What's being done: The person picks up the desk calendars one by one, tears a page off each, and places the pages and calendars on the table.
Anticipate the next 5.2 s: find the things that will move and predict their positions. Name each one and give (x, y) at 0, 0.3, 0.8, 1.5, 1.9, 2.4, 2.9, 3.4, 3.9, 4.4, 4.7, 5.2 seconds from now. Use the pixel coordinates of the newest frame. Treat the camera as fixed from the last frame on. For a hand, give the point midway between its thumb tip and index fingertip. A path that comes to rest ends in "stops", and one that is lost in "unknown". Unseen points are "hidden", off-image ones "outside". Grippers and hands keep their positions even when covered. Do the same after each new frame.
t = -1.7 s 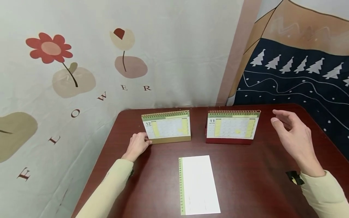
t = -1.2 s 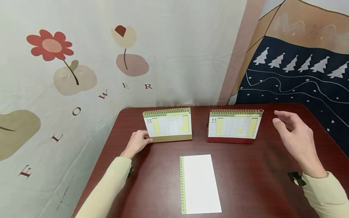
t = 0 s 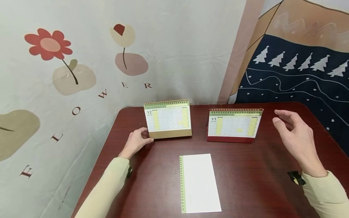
desk calendar with tan base: (168, 120) (168, 116) (169, 124) (169, 126) (169, 126) (169, 127) (169, 126) (170, 125) stops
left hand: (147, 135) (146, 129) (148, 135) (147, 136) (148, 137) (141, 119) (144, 113) (145, 110) (147, 108) (185, 123) (197, 125) (202, 127)
right hand: (273, 115) (272, 116) (273, 116) (203, 118) (183, 108) (182, 111) (182, 111) (180, 107) (188, 105) (231, 109) (244, 116) (258, 121)

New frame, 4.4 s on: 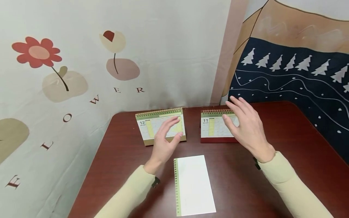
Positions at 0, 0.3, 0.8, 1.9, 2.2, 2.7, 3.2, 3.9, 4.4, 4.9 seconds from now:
left hand: (177, 126) (189, 127) (195, 129) (198, 130) (198, 131) (199, 131) (199, 131) (198, 135) stops
right hand: (221, 110) (234, 116) (248, 121) (244, 124) (245, 123) (246, 124) (246, 125) (244, 123) (235, 124) (209, 132)

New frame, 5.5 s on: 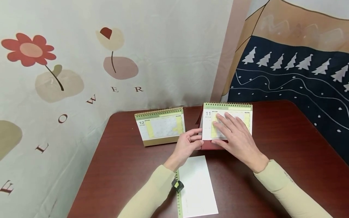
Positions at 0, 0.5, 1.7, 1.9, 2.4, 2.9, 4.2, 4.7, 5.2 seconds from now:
November calendar page with white back: (227, 122) (225, 122) (226, 120) (226, 120) (226, 119) (228, 115) (228, 115) (235, 104) (241, 102)
right hand: (209, 133) (207, 134) (212, 133) (212, 134) (213, 134) (220, 128) (234, 111) (237, 86) (237, 80)

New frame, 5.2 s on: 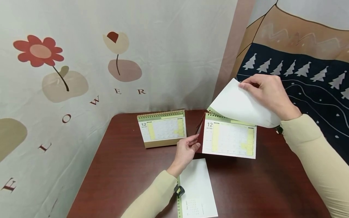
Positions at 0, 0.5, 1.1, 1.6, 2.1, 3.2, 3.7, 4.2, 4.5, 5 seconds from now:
desk calendar with red base: (229, 136) (221, 135) (219, 134) (221, 135) (222, 127) (221, 124) (223, 122) (222, 122) (222, 123) (224, 125)
November calendar page with white back: (242, 106) (249, 99) (276, 88) hidden hidden (249, 155) (240, 174) (239, 182) stops
left hand: (196, 140) (190, 143) (188, 143) (189, 143) (192, 137) (194, 134) stops
right hand: (238, 84) (258, 76) (297, 70) unknown

